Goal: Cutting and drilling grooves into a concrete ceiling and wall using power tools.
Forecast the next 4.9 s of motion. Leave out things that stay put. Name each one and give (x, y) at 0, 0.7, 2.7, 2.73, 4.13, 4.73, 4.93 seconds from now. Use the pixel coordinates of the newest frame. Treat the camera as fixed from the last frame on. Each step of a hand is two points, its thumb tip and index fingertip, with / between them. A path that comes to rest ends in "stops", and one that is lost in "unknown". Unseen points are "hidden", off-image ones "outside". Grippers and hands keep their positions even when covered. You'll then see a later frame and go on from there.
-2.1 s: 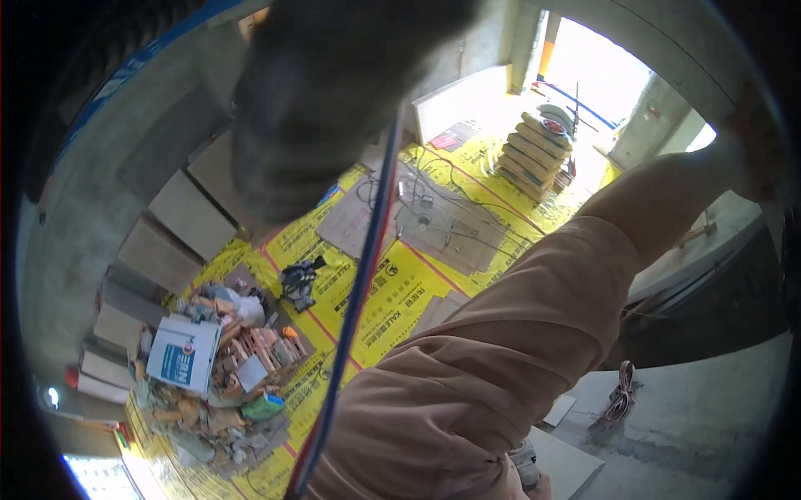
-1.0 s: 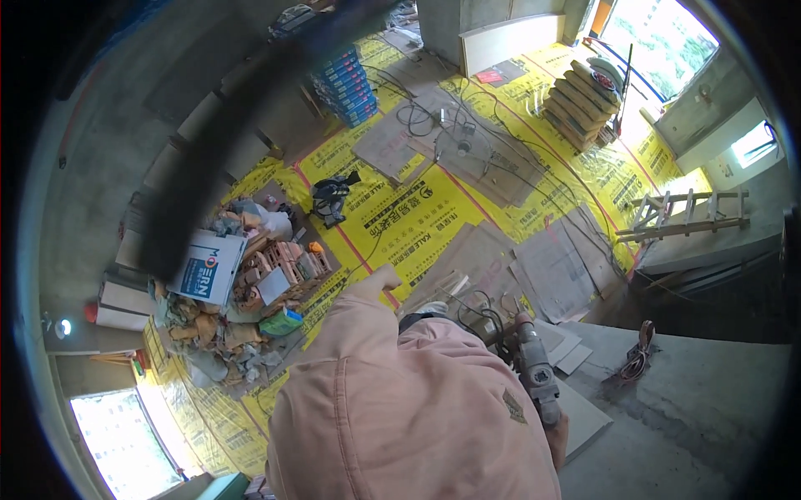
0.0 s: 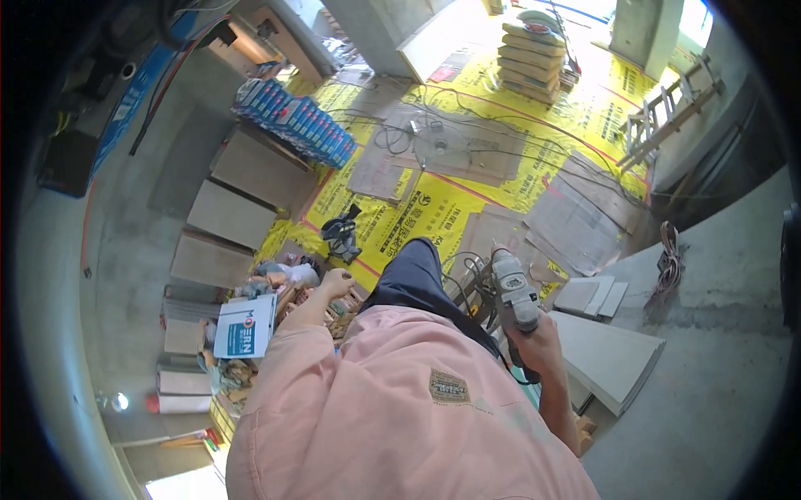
left hand: (355, 283)/(351, 279) (382, 317)/(377, 314) (402, 305)/(400, 304) (402, 306)/(400, 305) (404, 305)/(403, 304) (411, 306)/(408, 305) (412, 308)/(409, 304)
right hand: (510, 324)/(515, 316) (509, 331)/(516, 325) (492, 318)/(497, 323) (492, 319)/(496, 324) (492, 316)/(499, 312) (498, 319)/(502, 316) (500, 319)/(503, 321)

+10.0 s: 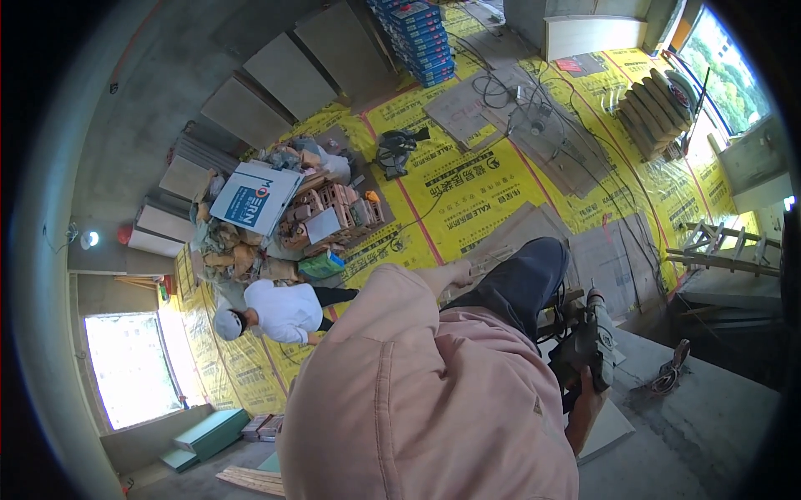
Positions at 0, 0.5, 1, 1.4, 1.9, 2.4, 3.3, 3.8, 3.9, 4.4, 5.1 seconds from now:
grey and black rotary hammer drill: (589, 345) (589, 345) (587, 346) (590, 346) (588, 344) (586, 345) (592, 328) (589, 341) (590, 345) stops
left hand: (471, 286)/(465, 280) (470, 285)/(464, 280) (469, 286)/(464, 280) (441, 256)/(438, 248) (420, 229)/(418, 225) (443, 267)/(441, 266) (230, 282)/(224, 292) (398, 288)/(393, 290) (429, 295)/(426, 294) (449, 281)/(445, 273) (448, 283)/(445, 274)
right hand: (588, 366)/(588, 363) (585, 365)/(585, 363) (587, 367)/(586, 366) (587, 367)/(587, 365) (584, 367)/(584, 364) (588, 360)/(592, 353) (590, 322)/(593, 329) (589, 358)/(592, 352) (589, 365)/(592, 356) (591, 367)/(593, 360) (586, 368)/(587, 363)

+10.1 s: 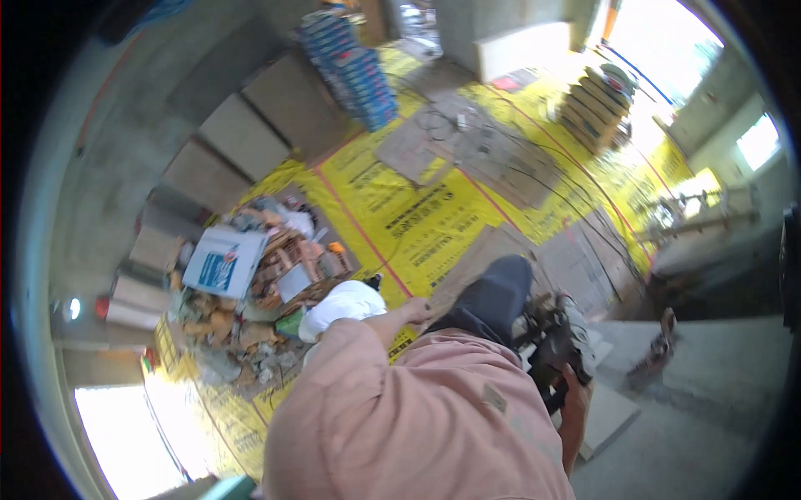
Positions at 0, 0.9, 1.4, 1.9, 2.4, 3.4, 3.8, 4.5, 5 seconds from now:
right hand: (567, 368)/(570, 362) (575, 366)/(575, 366) (576, 364)/(574, 367) (568, 372)/(572, 369) (564, 371)/(565, 367) (560, 373)/(560, 371) (558, 372)/(559, 371) (557, 372)/(556, 374) (552, 372)/(553, 376)

